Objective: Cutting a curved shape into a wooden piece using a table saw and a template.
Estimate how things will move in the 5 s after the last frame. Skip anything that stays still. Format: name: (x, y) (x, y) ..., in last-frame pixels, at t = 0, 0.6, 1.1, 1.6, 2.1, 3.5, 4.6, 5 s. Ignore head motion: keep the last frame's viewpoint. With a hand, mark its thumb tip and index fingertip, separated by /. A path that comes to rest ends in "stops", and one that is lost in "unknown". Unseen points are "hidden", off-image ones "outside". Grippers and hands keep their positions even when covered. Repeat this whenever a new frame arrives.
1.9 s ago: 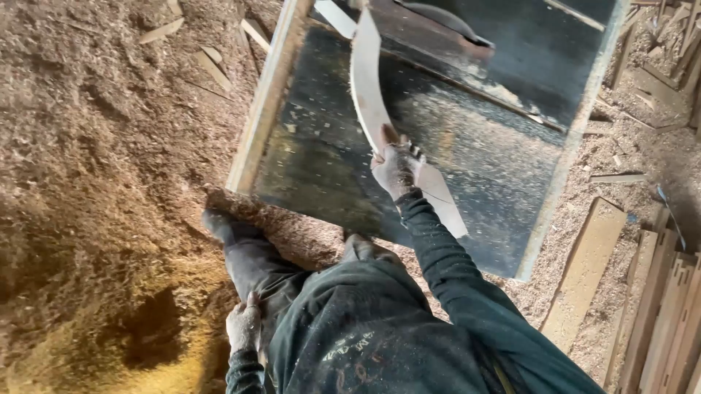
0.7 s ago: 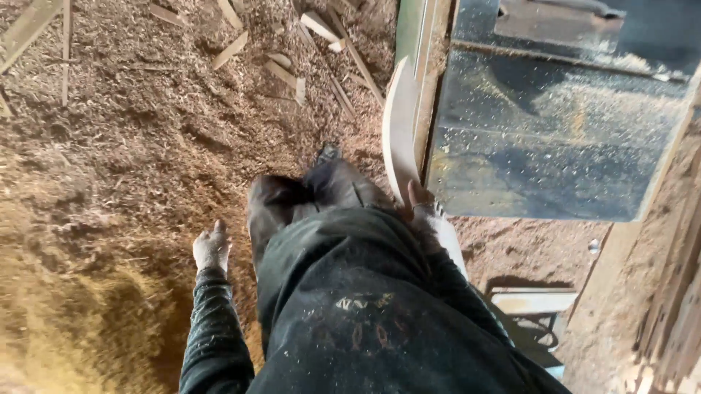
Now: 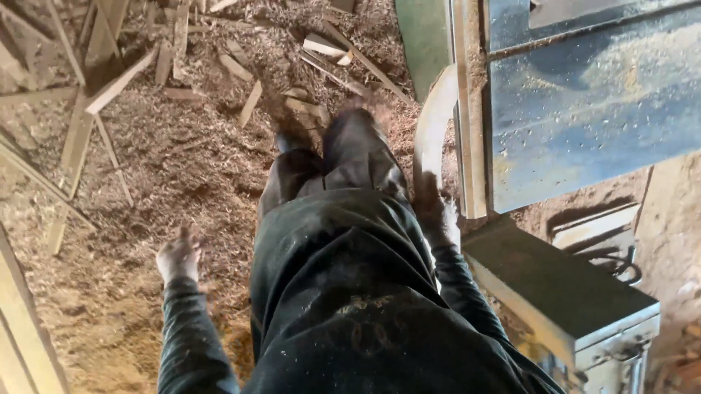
curved wooden piece: (429, 170) (411, 178) (399, 142) (367, 171) (361, 217) (355, 72) (309, 95) outside
left hand: (185, 225)/(196, 241) (181, 133)/(183, 152) (182, 216)/(194, 243) (38, 132)/(47, 135) (254, 39)/(244, 42) outside outside outside
right hand: (408, 196)/(429, 182) (401, 219)/(412, 190) (374, 171)/(397, 152) (342, 196)/(371, 179) (340, 253)/(358, 233) (335, 83)/(337, 90) (291, 102)/(281, 134) outside

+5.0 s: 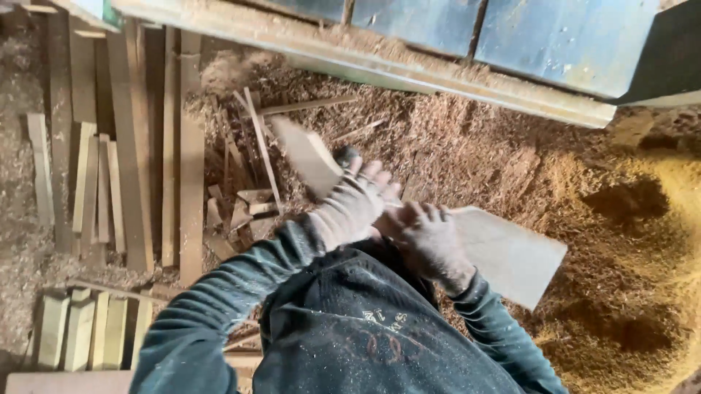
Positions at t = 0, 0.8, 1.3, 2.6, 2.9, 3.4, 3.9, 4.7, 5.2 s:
curved wooden piece: (400, 217) outside outside outside outside outside outside outside outside
left hand: (378, 237)/(395, 189) (306, 32)/(267, 25) outside outside outside outside outside outside outside
right hand: (393, 250)/(392, 226) (366, 156)/(365, 97) (329, 71)/(366, 34) (301, 29)/(337, 31) (295, 48)/(339, 53) outside outside outside outside

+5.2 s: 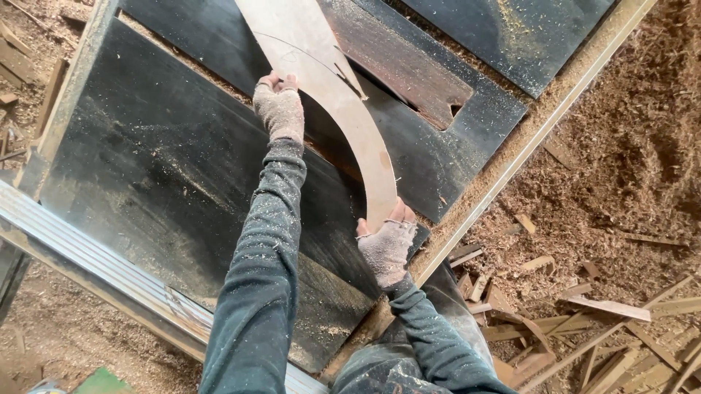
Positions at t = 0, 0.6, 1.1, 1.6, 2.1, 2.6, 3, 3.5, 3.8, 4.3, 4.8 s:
curved wooden piece: (337, 98) (353, 110) (369, 122) (381, 130) (391, 138) (404, 155) (482, 231) (577, 78) (557, 141) outside outside
triangular wood offcut: hidden hidden hidden hidden (367, 50) (379, 61) (378, 63) (378, 63) (396, 95) (487, 195) (487, 195)
left hand: (290, 78)/(283, 74) (311, 89)/(297, 87) (329, 102)/(315, 99) (345, 114)/(331, 112) (352, 121)/(336, 119) (367, 134)/(351, 130) (408, 222)/(397, 212) (291, 325)/(284, 312) (296, 343)/(292, 332) (347, 331)/(341, 318) (450, 276)/(444, 256)
right hand: (362, 223)/(400, 199) (378, 236)/(415, 211) (391, 246)/(430, 223) (404, 258)/(443, 236) (413, 266)/(452, 244) (422, 274)/(460, 255) (506, 353)/(526, 344) outside outside outside outside

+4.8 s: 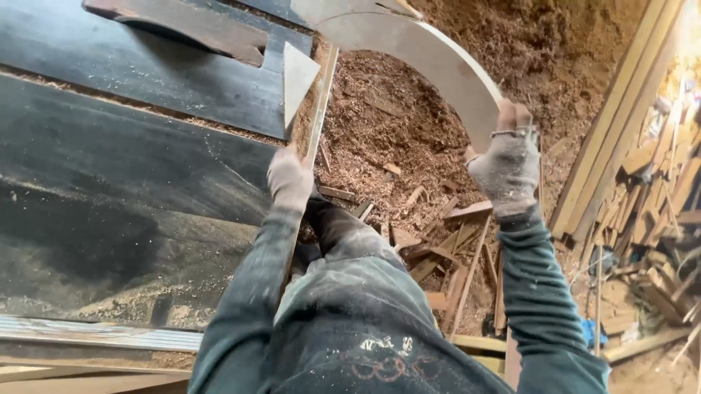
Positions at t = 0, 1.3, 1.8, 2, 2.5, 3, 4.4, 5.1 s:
curved wooden piece: (422, 46) (307, 185) (272, 226) (270, 227) (194, 153) (162, 101) (128, 30) (116, 19)
left hand: (307, 155)/(297, 145) (294, 183)/(277, 167) (251, 215)/(234, 221) (252, 216)/(231, 221) (105, 169)/(128, 179) (110, 109)/(123, 123) (64, 22)/(74, 43) (58, 18)/(61, 36)
right hand: (474, 147)/(502, 103) (393, 221)/(395, 186) (363, 245)/(351, 209) (361, 253)/(354, 213) (302, 206)/(302, 165) (270, 165)/(282, 133) (222, 111)/(245, 96) (201, 96)/(234, 89)

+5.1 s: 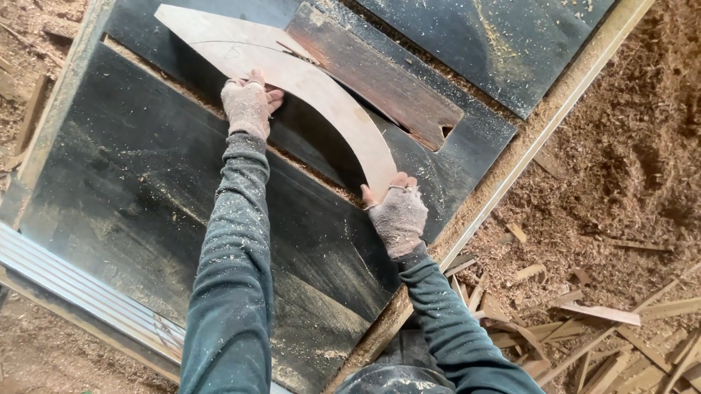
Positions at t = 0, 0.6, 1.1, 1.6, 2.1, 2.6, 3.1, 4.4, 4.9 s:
curved wooden piece: (307, 82) (322, 92) (331, 96) (345, 104) (363, 120) (355, 120) (344, 110) (367, 135) (383, 150)
left hand: (254, 67)/(251, 79) (269, 77)/(267, 91) (280, 81)/(277, 92) (296, 90)/(292, 99) (319, 106)/(315, 116) (317, 107)/(314, 113) (303, 91)/(298, 99) (330, 113)/(328, 124) (351, 128)/(347, 139)
right hand: (361, 190)/(398, 184) (377, 201)/(412, 193) (383, 205)/(415, 200) (394, 215)/(425, 212) (406, 234)/(439, 230) (395, 238)/(430, 227) (381, 229)/(415, 218) (388, 254)/(423, 247) (399, 268)/(436, 259)

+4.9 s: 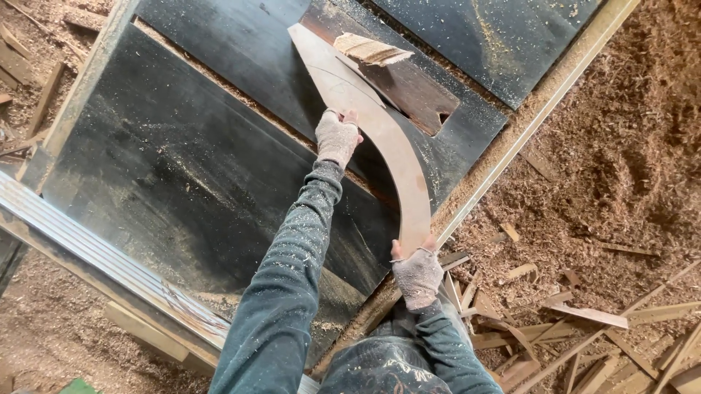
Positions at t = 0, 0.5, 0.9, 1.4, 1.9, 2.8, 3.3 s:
curved wooden piece: (383, 131) (399, 146) (410, 157) (401, 149) (371, 123) (355, 111) (355, 113)
left hand: (355, 110)/(351, 121) (372, 124)/(367, 134) (385, 136)/(379, 145) (372, 129)/(369, 136) (341, 101)/(336, 107) (323, 86)/(318, 94) (328, 88)/(323, 98)
right hand: (394, 243)/(429, 236) (404, 257)/(442, 249) (412, 267)/(451, 261) (408, 259)/(446, 248) (387, 239)/(432, 211) (366, 215)/(398, 195) (365, 219)/(397, 201)

